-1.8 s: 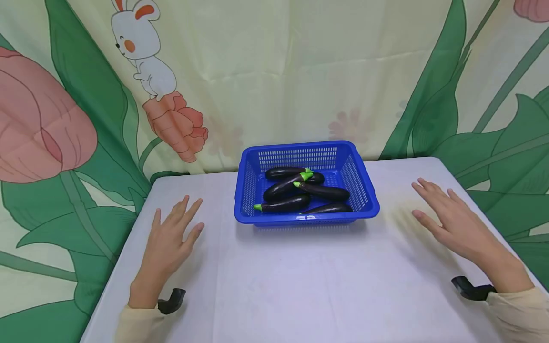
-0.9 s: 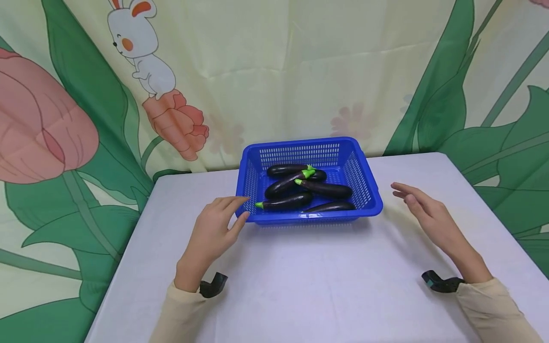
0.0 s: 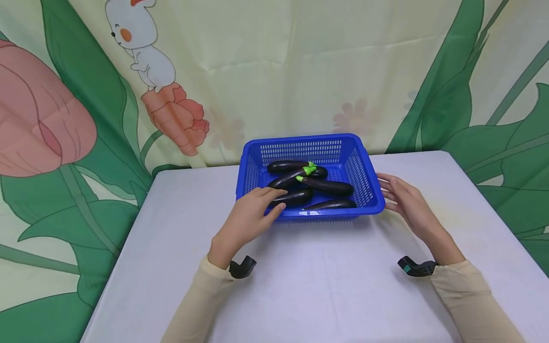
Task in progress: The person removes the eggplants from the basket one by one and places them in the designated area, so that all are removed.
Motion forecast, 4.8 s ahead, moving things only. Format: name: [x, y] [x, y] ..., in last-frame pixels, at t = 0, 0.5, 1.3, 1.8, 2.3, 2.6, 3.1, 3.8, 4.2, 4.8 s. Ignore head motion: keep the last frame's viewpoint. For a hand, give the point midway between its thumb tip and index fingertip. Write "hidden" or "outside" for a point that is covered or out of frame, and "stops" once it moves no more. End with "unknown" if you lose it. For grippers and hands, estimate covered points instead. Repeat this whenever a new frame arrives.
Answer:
dark purple eggplant: [331, 205] [331, 205] [331, 205] [331, 205] [337, 204] [337, 204] [337, 204] [334, 196] [330, 190] [317, 182]
left hand: [289, 200] [313, 196] [334, 201] [339, 203] [339, 203] [340, 204] [341, 203] [341, 192] [339, 184] [327, 180]
right hand: [387, 177] [382, 175] [377, 178] stops

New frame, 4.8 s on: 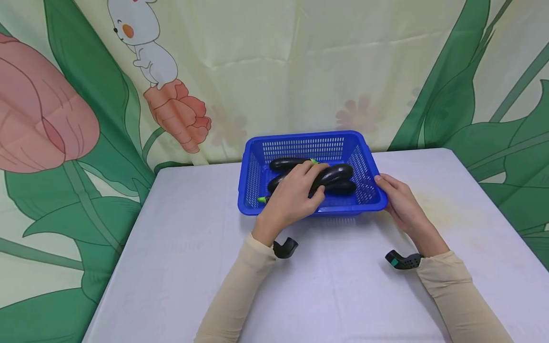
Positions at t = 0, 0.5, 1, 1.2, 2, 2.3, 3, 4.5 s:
dark purple eggplant: [321, 179] [298, 177] [276, 175] [268, 174] [237, 180] [223, 185] [200, 193] [182, 213]
left hand: [330, 178] [305, 174] [280, 168] [271, 166] [236, 175] [223, 179] [198, 189] [180, 210]

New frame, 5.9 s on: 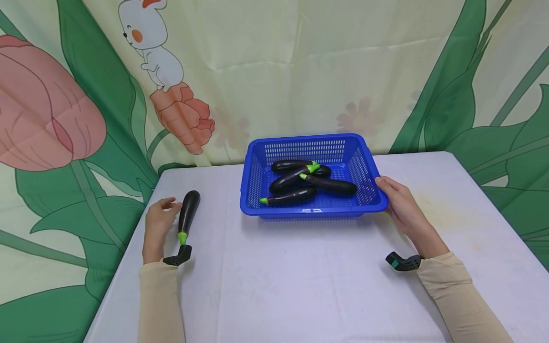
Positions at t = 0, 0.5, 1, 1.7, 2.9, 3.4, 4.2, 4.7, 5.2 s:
left hand: [178, 202] [183, 189] [216, 176] [269, 175] [347, 182] [359, 184] [350, 183] stops

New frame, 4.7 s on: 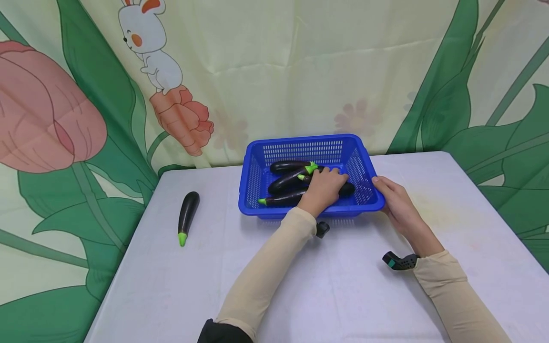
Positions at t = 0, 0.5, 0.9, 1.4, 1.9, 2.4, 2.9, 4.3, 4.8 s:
dark purple eggplant: [330, 186] [331, 182] [331, 177] [329, 178] [317, 175] [292, 172] [258, 171] [210, 190] [204, 198]
left hand: [348, 184] [350, 182] [348, 173] [347, 172] [329, 168] [298, 163] [259, 160] [210, 186] [204, 195]

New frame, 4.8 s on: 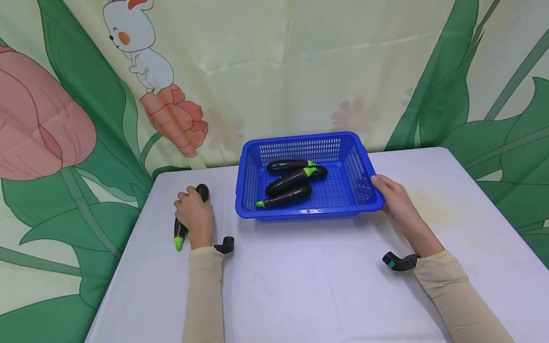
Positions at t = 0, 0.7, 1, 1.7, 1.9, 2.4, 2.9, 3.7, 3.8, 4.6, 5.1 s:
dark purple eggplant: [198, 204] [199, 208] [200, 209] [214, 224] stops
left hand: [199, 198] [198, 199] [199, 198] [203, 183] [211, 177] [245, 169] [278, 177] [300, 191] [299, 192] stops

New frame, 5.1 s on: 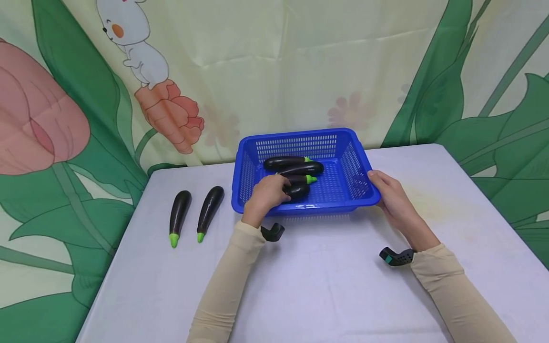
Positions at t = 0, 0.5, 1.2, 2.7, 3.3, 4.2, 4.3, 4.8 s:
dark purple eggplant: [287, 194] [287, 196] [288, 196] [279, 173] [249, 169] [211, 176] [206, 179] [195, 190]
left hand: [293, 192] [294, 196] [295, 195] [286, 173] [257, 164] [212, 169] [207, 171] [195, 183]

